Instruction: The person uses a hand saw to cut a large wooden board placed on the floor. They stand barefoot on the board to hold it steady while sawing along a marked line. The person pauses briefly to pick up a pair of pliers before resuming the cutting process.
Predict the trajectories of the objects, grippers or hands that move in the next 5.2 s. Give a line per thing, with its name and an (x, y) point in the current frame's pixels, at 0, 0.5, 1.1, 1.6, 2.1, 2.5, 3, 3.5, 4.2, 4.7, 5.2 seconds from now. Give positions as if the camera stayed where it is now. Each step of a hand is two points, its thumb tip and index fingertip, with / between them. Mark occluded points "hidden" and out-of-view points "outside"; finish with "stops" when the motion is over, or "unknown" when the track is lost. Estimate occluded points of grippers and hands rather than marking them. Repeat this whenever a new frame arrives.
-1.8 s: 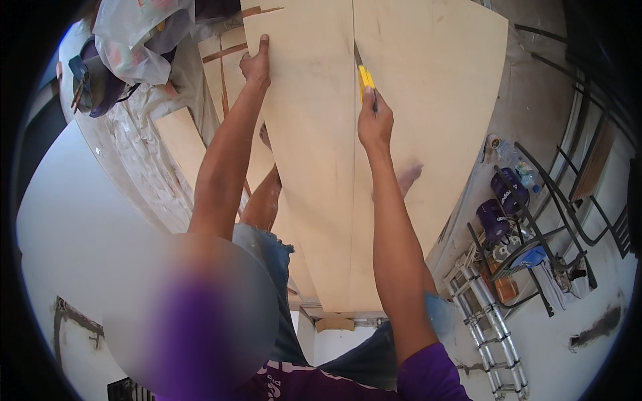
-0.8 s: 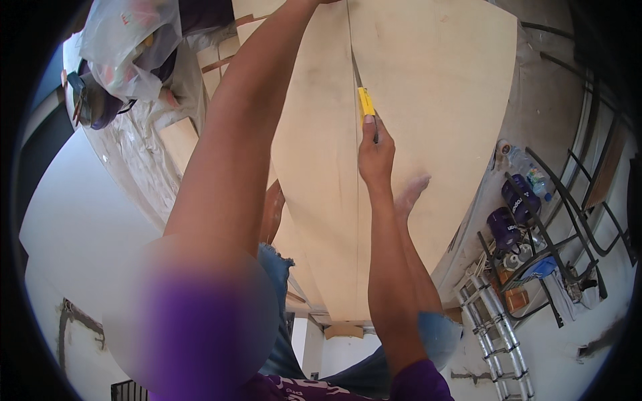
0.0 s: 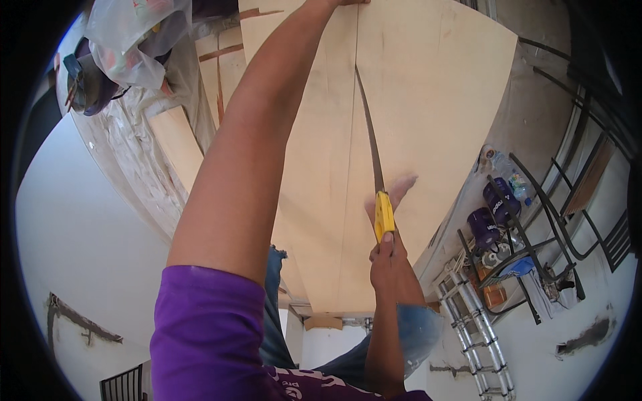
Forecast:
hand saw with yellow and black handle: (381, 195) (381, 189) (378, 168) (374, 150) (370, 147) (375, 209) (375, 196) (375, 200) (368, 131) (365, 144) (366, 167)
right hand: (387, 207)/(398, 185) (389, 216)/(388, 201) (381, 196)/(390, 178) (380, 178)/(383, 162) (376, 173)/(381, 159) (377, 238)/(381, 222) (379, 231)/(385, 212) (378, 234)/(385, 215) (368, 159)/(373, 149) (367, 168)/(371, 156) (365, 205)/(369, 194)

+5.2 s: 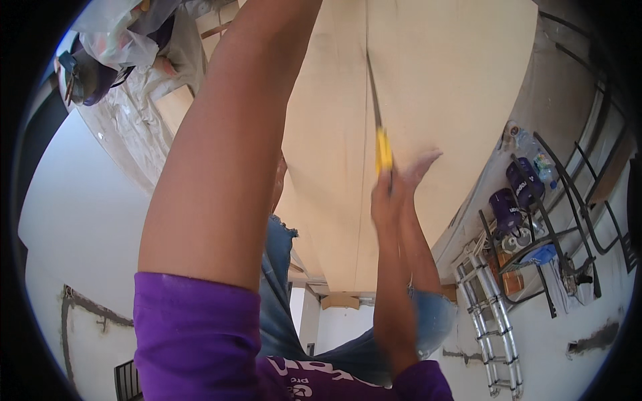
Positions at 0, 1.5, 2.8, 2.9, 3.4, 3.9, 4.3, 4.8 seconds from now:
hand saw with yellow and black handle: (381, 135) (385, 180) (381, 103) (386, 153) (384, 159) (381, 156) (375, 110) (426, 223)
right hand: (381, 177)/(386, 165) (388, 216)/(392, 205) (385, 127)/(380, 120) (388, 185)/(391, 172) (385, 187)/(389, 174) (383, 189)/(388, 175) (376, 131)/(382, 120) (425, 262)/(432, 243)

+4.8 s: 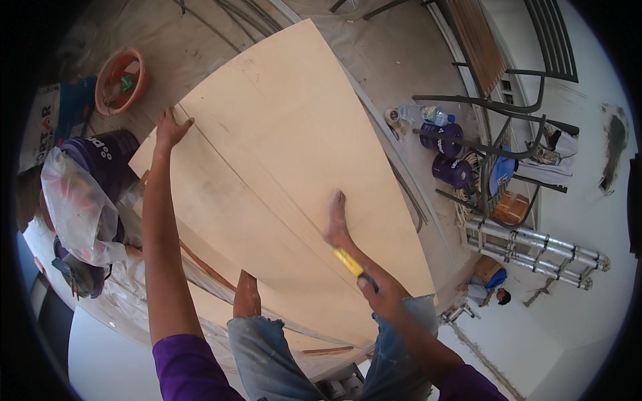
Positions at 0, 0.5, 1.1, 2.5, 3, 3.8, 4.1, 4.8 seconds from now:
hand saw with yellow and black handle: (339, 253) (302, 247) (248, 250) (216, 261) (258, 228) (268, 226) (279, 182) (282, 169)
red-handled pliers: (73, 282) (73, 282) (73, 282) (73, 282) (73, 282) (73, 275) (71, 280) (254, 274)
left hand: (192, 120)/(171, 105) (255, 289)/(241, 268) (274, 351)/(247, 329) (264, 331)/(253, 324) (105, 295)/(107, 294) (80, 269)/(67, 265) (75, 274)/(68, 271) (258, 293)/(251, 273)
right hand: (359, 278)/(359, 261) (295, 274)/(302, 252) (252, 280)/(270, 244) (252, 290)/(239, 258) (276, 257)/(273, 228) (284, 255)/(283, 227) (288, 218)/(291, 192) (253, 245)/(250, 251)

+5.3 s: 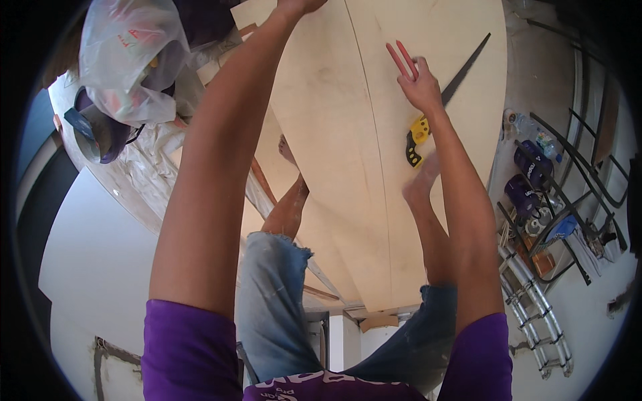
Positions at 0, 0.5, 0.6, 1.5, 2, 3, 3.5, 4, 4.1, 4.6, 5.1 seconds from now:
hand saw with yellow and black handle: (437, 104) (437, 104) (437, 104) (437, 104) (442, 127) (424, 214) (421, 208) (402, 142) (401, 147) (417, 217) (417, 217)
red-handled pliers: (410, 68) (401, 50) (391, 29) (398, 40) stops
left hand: outside outside outside outside (311, 54)/(298, 38) (292, 96)/(278, 103) (296, 97)/(285, 101) (277, 119)/(257, 125) (276, 120)/(259, 127) (297, 98)/(281, 101) (295, 103)/(278, 108)
right hand: (401, 76)/(412, 60) (399, 57)/(403, 38) (388, 33)/(387, 14) (399, 97)/(407, 68) (417, 163)/(440, 143) (428, 257)/(435, 238) (431, 240)/(429, 222) (402, 152)/(398, 144) (405, 152)/(396, 142) (425, 242)/(423, 230) (420, 233)/(420, 219)

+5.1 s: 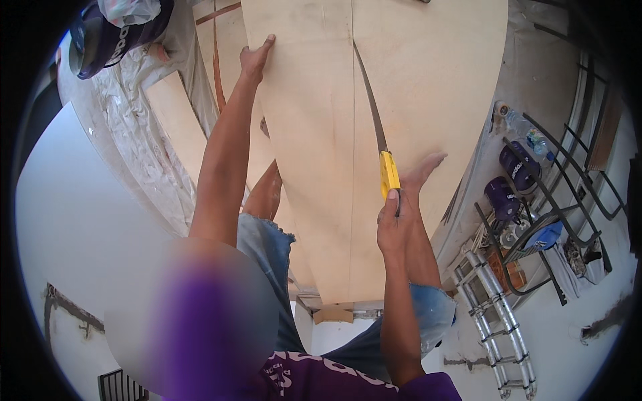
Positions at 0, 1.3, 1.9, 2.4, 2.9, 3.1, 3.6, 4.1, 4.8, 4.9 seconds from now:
hand saw with yellow and black handle: (386, 156) (377, 111) (385, 172) (388, 180) (379, 142) (372, 87) (371, 99) (372, 122) (374, 129) (372, 89)
right hand: (389, 182)/(391, 169) (383, 143)/(383, 137) (387, 197)/(389, 184) (393, 217)/(394, 205) (383, 173)/(387, 159) (375, 109)/(373, 114) (374, 124)/(378, 118) (379, 149)/(374, 154) (377, 160)/(382, 150) (372, 115)/(376, 107)

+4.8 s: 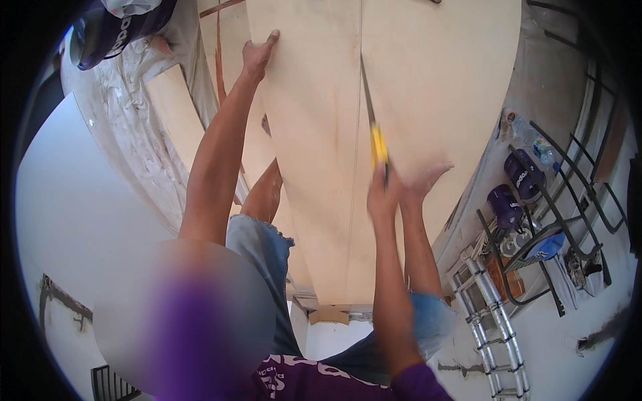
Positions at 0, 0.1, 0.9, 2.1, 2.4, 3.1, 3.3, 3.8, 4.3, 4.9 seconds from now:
hand saw with yellow and black handle: (376, 130) (375, 89) (384, 152) (379, 163) (375, 104) (391, 187) (406, 195) (441, 208) (482, 197) (444, 198)
red-handled pliers: (436, 0) (436, 0) (436, 0) (436, 0) (436, 0) (436, 0) (436, 0) outside outside (402, 12)
left hand: (282, 32)/(270, 36) (284, 30)/(268, 35) (275, 34)/(266, 39) (277, 31)/(265, 38) (281, 29)/(268, 34) (276, 34)/(260, 40) (312, 16)/outside outside (404, 10)/outside (357, 9)/outside
right hand: (379, 163)/(384, 153) (374, 116)/(379, 108) (388, 182)/(392, 169) (384, 191)/(379, 189) (380, 120)/(376, 124) (396, 219)/(389, 213) (418, 231)/(408, 227) (454, 252)/(437, 244) (488, 241)/(467, 244) (442, 257)/(443, 238)

